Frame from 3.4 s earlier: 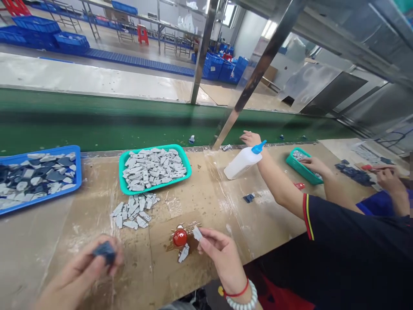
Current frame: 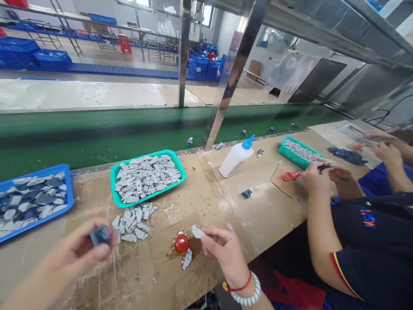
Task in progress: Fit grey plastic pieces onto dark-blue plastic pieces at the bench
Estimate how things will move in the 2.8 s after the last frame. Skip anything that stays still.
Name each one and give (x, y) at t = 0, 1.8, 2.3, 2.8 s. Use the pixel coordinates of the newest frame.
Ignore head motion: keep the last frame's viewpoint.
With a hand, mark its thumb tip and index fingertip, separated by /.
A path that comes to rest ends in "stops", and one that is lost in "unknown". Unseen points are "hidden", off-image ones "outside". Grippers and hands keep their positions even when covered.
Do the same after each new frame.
right hand: (198, 238)/(196, 234) (157, 192)/(161, 190) (151, 192)/(152, 183) (155, 186)/(149, 184)

